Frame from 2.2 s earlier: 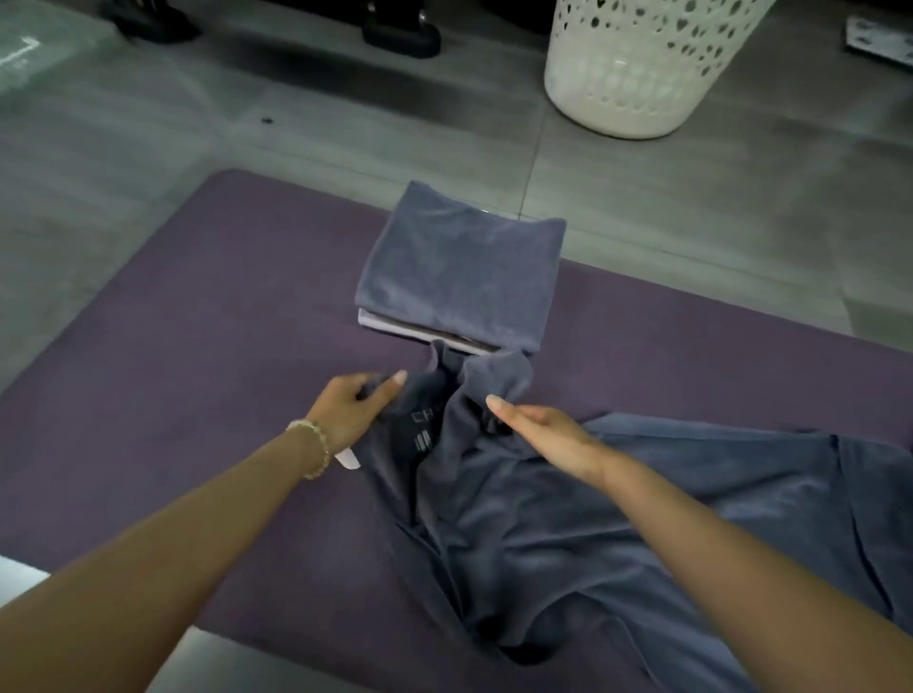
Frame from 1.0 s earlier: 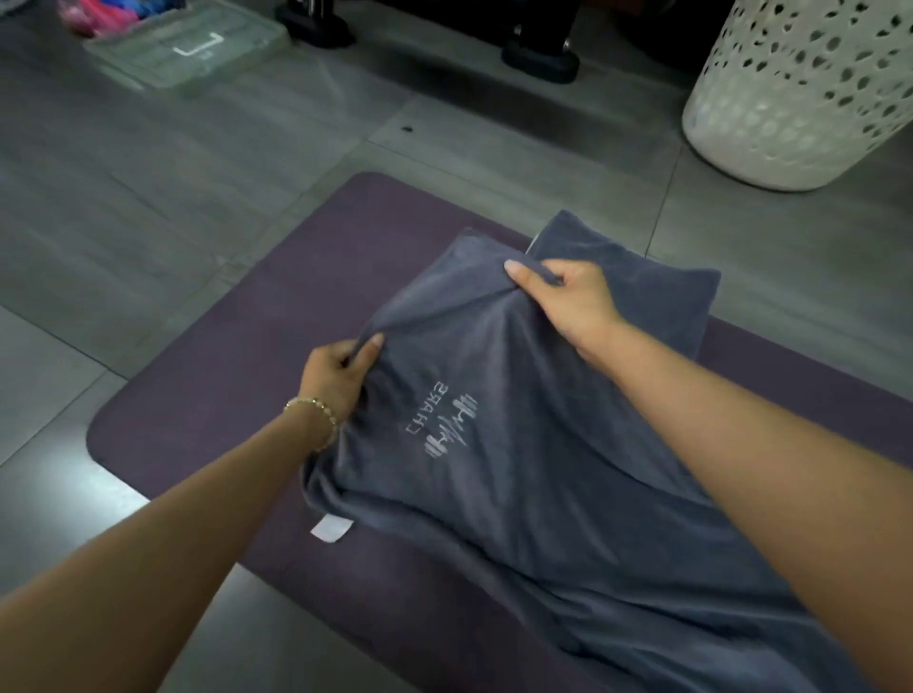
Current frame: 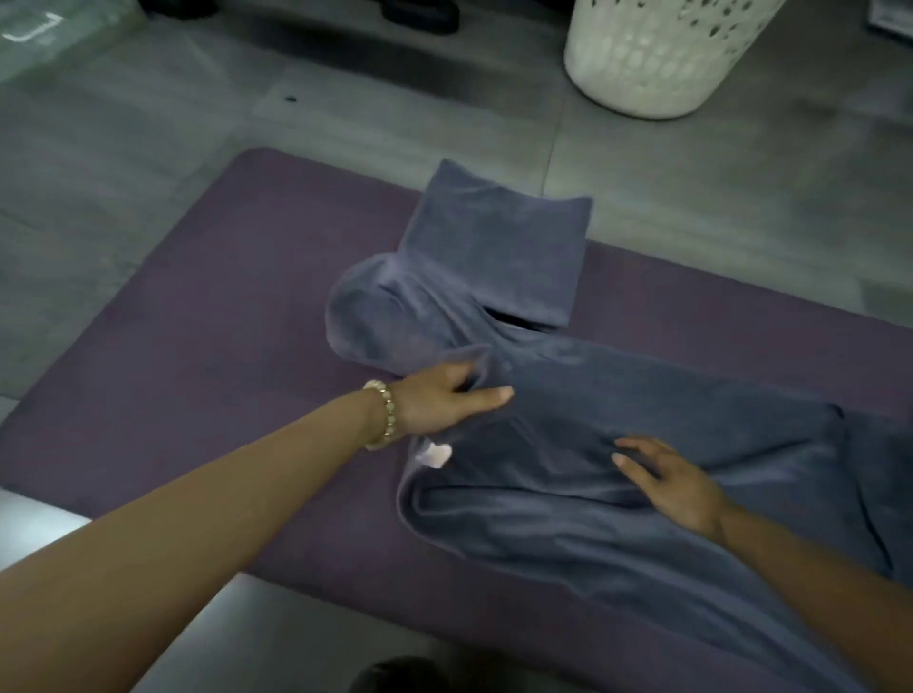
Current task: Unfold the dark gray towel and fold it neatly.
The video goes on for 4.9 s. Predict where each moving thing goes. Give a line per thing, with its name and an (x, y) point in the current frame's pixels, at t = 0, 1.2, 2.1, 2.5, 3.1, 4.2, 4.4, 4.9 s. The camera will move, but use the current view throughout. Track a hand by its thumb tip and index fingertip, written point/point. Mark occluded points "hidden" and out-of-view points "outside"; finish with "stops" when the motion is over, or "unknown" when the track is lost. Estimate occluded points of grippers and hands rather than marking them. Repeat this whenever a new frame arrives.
dark gray towel with white logo: (628, 443) (801, 512) (891, 532) (836, 513) (770, 511) (699, 497) (685, 497) (733, 515)
left hand: (516, 392)/(505, 397) outside (887, 344)/(872, 395) (882, 362)/(893, 401) (816, 330)/(794, 373) (664, 394)/(664, 411) (629, 394)/(617, 411) (741, 479)/(731, 485)
right hand: (613, 460)/(609, 445) outside outside (899, 387)/(899, 401) (772, 452)/(803, 451) (797, 540)/(812, 551) (842, 528)/(831, 527) (860, 489)/(910, 540)

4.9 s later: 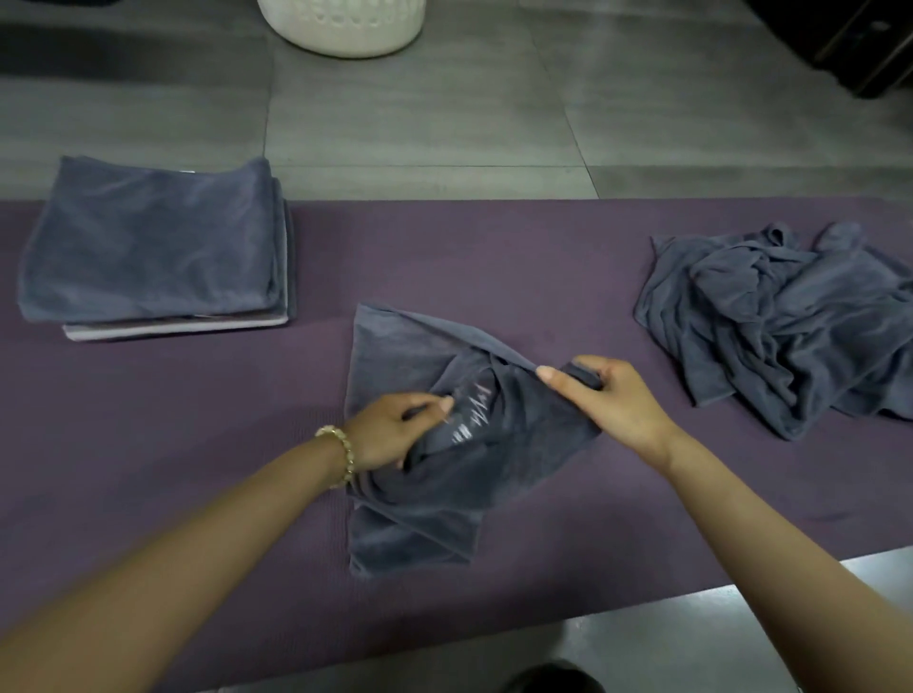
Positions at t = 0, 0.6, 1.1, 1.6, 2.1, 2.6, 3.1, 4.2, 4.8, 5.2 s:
dark gray towel with white logo: (449, 436) (430, 446) (456, 428) (451, 426) (432, 420) (441, 429) (416, 342) hidden hidden (532, 454)
left hand: (451, 399)/(457, 405) (422, 404)/(437, 433) (443, 352)/(435, 363) (483, 313)/(491, 316) (468, 267)/(477, 292) (506, 318)/(513, 304) outside unknown
right hand: (537, 369)/(579, 398) (433, 409)/(462, 409) (561, 275)/(526, 303) (492, 341)/(492, 345) (500, 325)/(492, 328) (513, 296)/(504, 286) outside/(862, 154) unknown

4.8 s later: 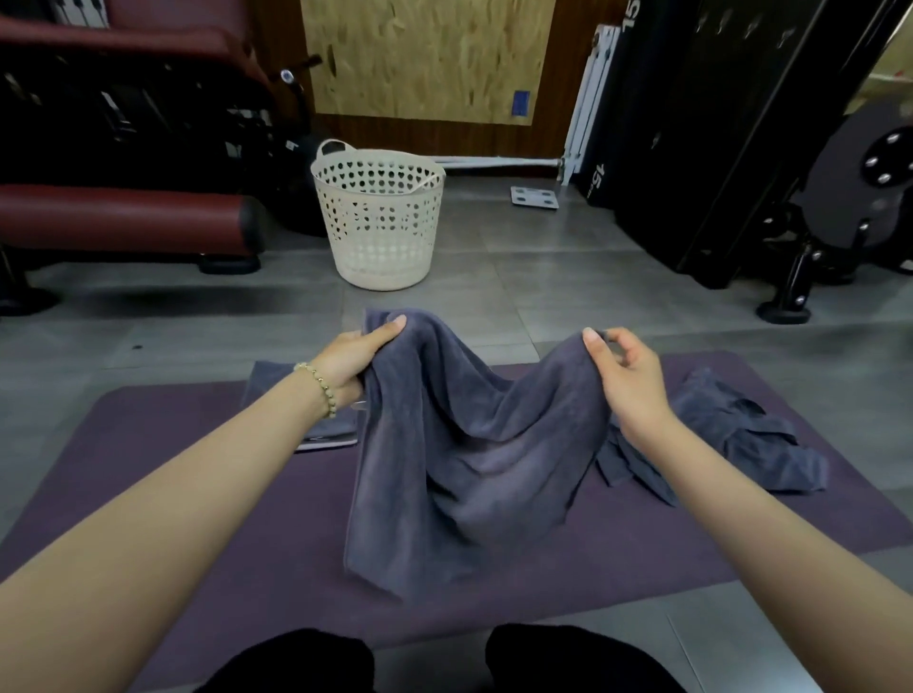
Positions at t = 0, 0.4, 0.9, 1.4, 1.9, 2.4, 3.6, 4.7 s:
dark gray towel with white logo: (471, 457) (484, 473) (476, 480) (478, 489) (477, 485) (477, 488) (478, 445) (462, 511)
left hand: (407, 319)/(410, 337) (426, 369)/(415, 383) (426, 383)/(406, 369) (416, 479)/(396, 472) (394, 518)/(389, 532) (395, 523)/(386, 532) (417, 448)/(401, 450) (400, 467)/(387, 455)
right hand: (585, 331)/(583, 349) (564, 367)/(567, 382) (553, 393)/(561, 388) (543, 507)/(561, 495) (550, 549)/(558, 559) (554, 552)/(564, 566) (542, 471)/(553, 479) (545, 504)/(557, 494)

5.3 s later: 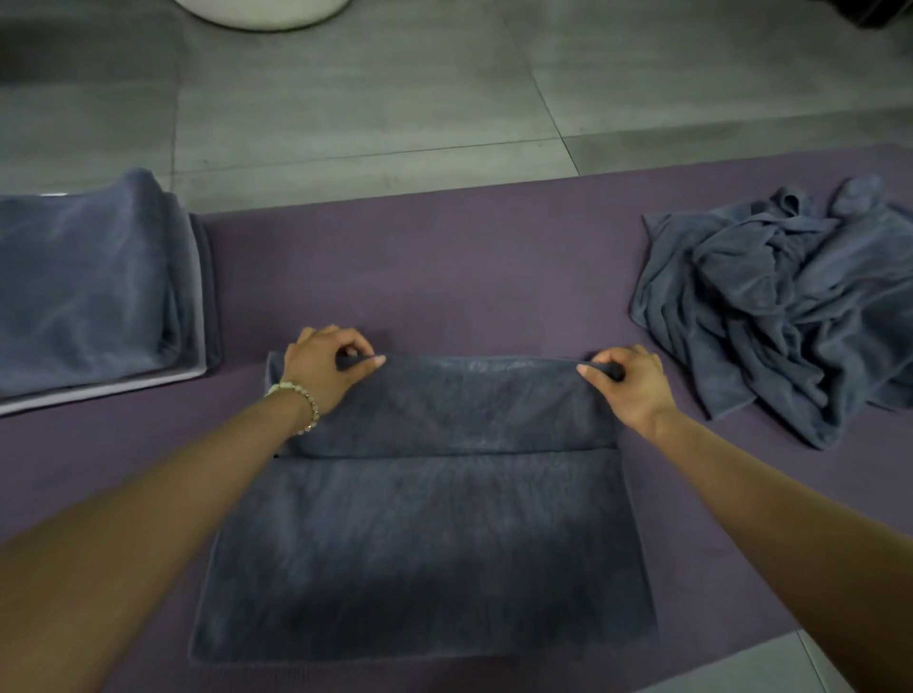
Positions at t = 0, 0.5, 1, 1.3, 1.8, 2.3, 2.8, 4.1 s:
dark gray towel with white logo: (435, 500) (434, 501) (434, 513) (439, 486) (438, 460) (442, 465) (441, 467) (525, 465)
left hand: (382, 354)/(370, 356) (400, 429)/(376, 423) (295, 485)/(292, 470) (267, 373)/(276, 386) (283, 350)/(273, 354) (254, 472)/(250, 501) (258, 487)/(231, 487) (489, 514)/(461, 438)
right hand: (579, 366)/(589, 367) (533, 410)/(548, 413) (595, 466)/(594, 450) (615, 391)/(606, 394) (593, 374)/(604, 379) (614, 489)/(620, 511) (603, 487)/(632, 470) (550, 450)/(548, 464)

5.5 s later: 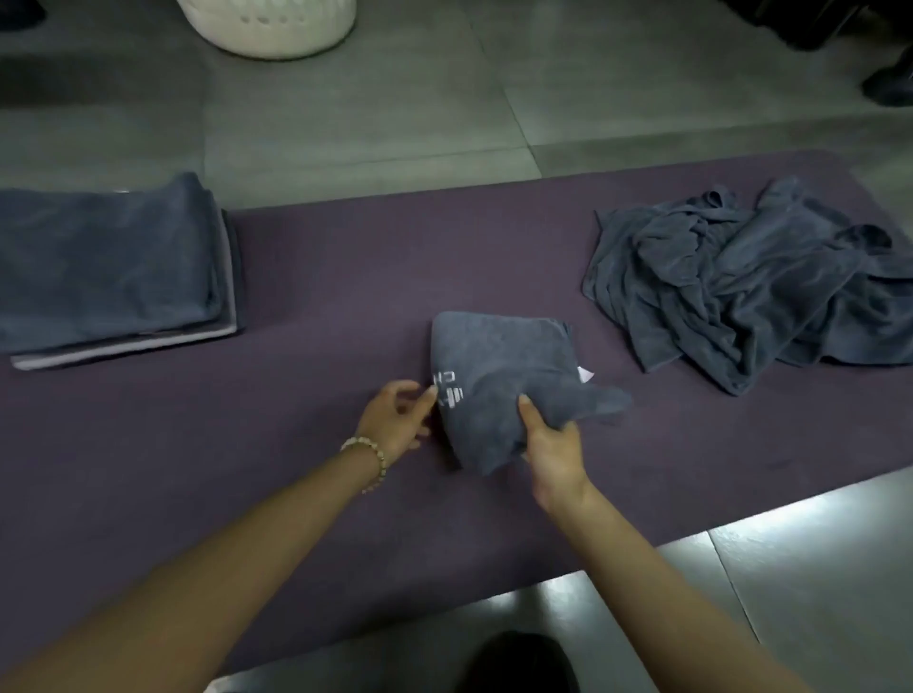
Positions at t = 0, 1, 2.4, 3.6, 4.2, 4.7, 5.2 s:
dark gray towel with white logo: (506, 386) (40, 213) (69, 283) stops
dark gray towel with white logo: (706, 283) (706, 283) (706, 283) (603, 304) (526, 354) (535, 372) (437, 305)
left hand: (437, 385)/(424, 386) outside (553, 347)/(535, 312) (389, 365)/(387, 398) (392, 346)/(392, 336) (389, 323)/(353, 354) outside
right hand: (518, 396)/(522, 387) (114, 182)/(131, 155) (621, 349)/(647, 327) (533, 326)/(543, 306) (438, 344)/(440, 320) (454, 353)/(482, 372) (406, 92)/(480, 176)

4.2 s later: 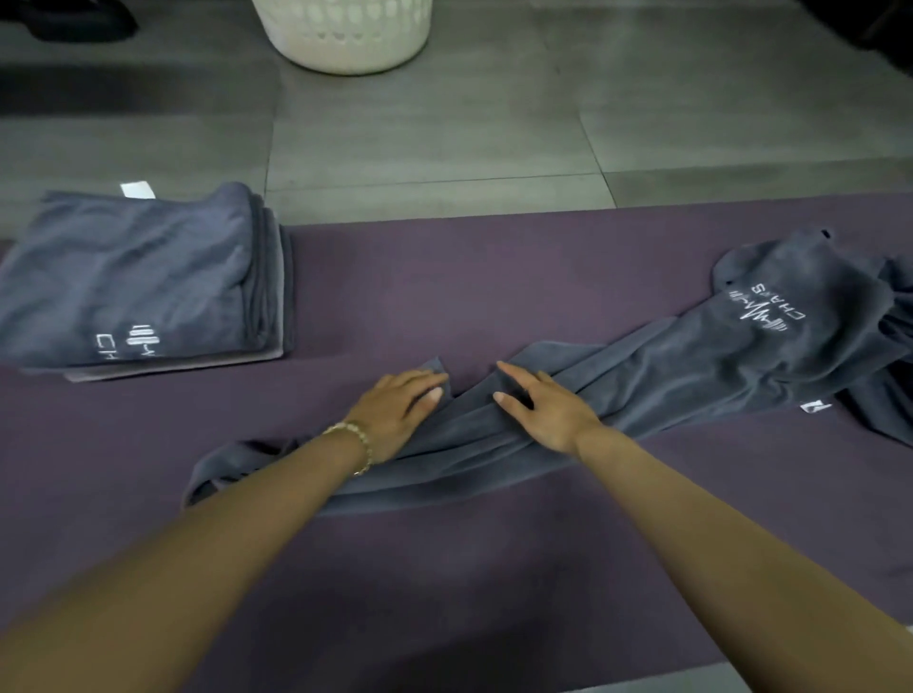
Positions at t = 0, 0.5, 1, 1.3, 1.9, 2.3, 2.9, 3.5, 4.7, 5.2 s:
dark gray towel with white logo: (585, 400) (599, 424) (548, 430) hidden hidden outside (185, 454) (234, 388) (322, 408) (374, 439)
left hand: (447, 390)/(445, 375) (452, 374)/(406, 401) outside unknown
right hand: (495, 390)/(498, 361) (516, 407)/(543, 427) (655, 165)/(694, 280) unknown

